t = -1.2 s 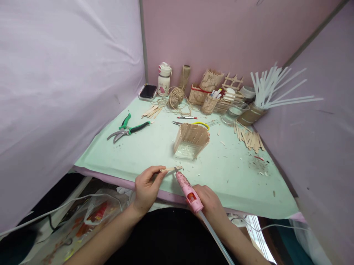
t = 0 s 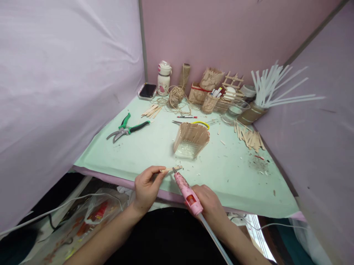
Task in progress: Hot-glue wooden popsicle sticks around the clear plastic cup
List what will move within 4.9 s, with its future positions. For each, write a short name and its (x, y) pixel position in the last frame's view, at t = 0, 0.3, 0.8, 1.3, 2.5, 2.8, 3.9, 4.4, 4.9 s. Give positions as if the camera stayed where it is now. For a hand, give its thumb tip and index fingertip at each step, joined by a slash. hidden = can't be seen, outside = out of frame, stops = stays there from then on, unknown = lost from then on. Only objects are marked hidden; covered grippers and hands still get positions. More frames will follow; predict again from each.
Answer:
pink hot glue gun: (188, 194) (191, 191) (191, 190) (192, 189) (189, 193) (193, 189) (198, 159) (195, 158) (195, 155)
wooden popsicle stick: (170, 169) (170, 169) (170, 169) (170, 169) (170, 169) (170, 169) (176, 165) (177, 165) (175, 162)
left hand: (165, 171)/(165, 169) (164, 171)/(164, 169) (164, 171)/(164, 169) (165, 171)/(164, 170) (165, 171)/(164, 169) (165, 171)/(165, 170) (172, 164)/(175, 163) (174, 161)/(176, 162) (169, 162)/(173, 161)
right hand: (189, 198)/(190, 202) (192, 196)/(193, 200) (193, 196)/(195, 200) (193, 195)/(195, 200) (189, 198)/(191, 202) (193, 194)/(194, 199) (197, 165)/(196, 171) (195, 163)/(203, 176) (194, 159)/(204, 173)

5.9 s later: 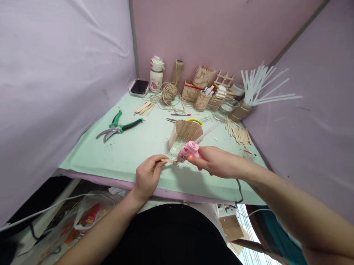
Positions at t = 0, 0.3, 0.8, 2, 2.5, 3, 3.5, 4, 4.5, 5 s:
right hand: (186, 156)/(196, 168) (185, 156)/(198, 169) (185, 157)/(199, 168) (186, 157)/(196, 168) (186, 157)/(198, 169) (185, 156)/(196, 168) (191, 156)/(196, 166) (189, 156)/(198, 170) (190, 157)/(202, 172) (189, 157)/(201, 172)

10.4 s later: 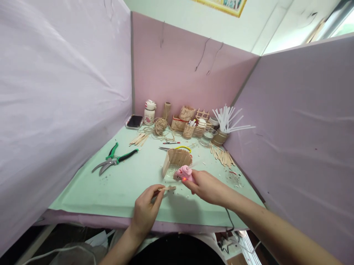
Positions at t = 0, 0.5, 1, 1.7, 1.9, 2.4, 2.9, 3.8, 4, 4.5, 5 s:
pink hot glue gun: (185, 174) (181, 201) (184, 206) (187, 209) (186, 210) (186, 210) (187, 211) (189, 211) (189, 211) (188, 211) (183, 214)
right hand: (184, 180)/(188, 189) (181, 206)/(179, 206) (185, 211)/(186, 215) (188, 214)/(188, 219) (188, 214)/(188, 220) (186, 215)/(187, 220) (187, 215)/(188, 219) (190, 216)/(190, 220) (189, 216)/(191, 221) (188, 216)/(189, 221) (182, 218)/(183, 222)

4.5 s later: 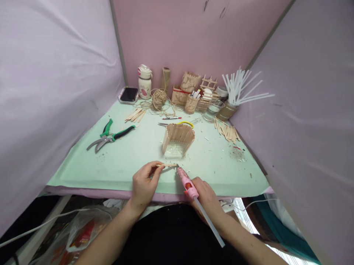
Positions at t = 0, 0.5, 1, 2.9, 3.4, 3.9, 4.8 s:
pink hot glue gun: (188, 184) (183, 187) (187, 182) hidden (193, 183) (195, 177) (200, 168)
wooden popsicle stick: (167, 166) (167, 166) (166, 166) (167, 165) (166, 164) (165, 165) (172, 172)
left hand: (162, 166)/(162, 165) (162, 166)/(162, 165) (161, 166)/(162, 165) (158, 165)/(158, 163) (158, 164)/(158, 163) (155, 163)/(155, 163) (160, 169)/(162, 168)
right hand: (188, 188)/(189, 192) (181, 191)/(183, 194) (187, 186)/(188, 189) unknown

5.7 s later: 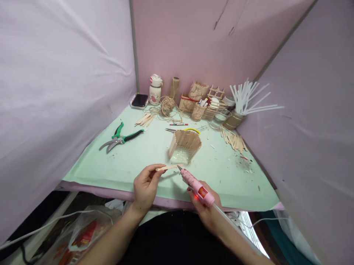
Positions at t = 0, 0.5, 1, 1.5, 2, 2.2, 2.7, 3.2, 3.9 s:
pink hot glue gun: (198, 188) (204, 181) (200, 183) (199, 184) (201, 183) (202, 182) (206, 180) (208, 177) (236, 168)
right hand: (190, 191)/(186, 179) (197, 184)/(186, 172) (194, 186)/(185, 192) (193, 187)/(184, 191) (195, 185)/(185, 184) (196, 184)/(185, 179) (201, 182)/(191, 177) (204, 179)/(196, 182) (232, 173)/(235, 177)

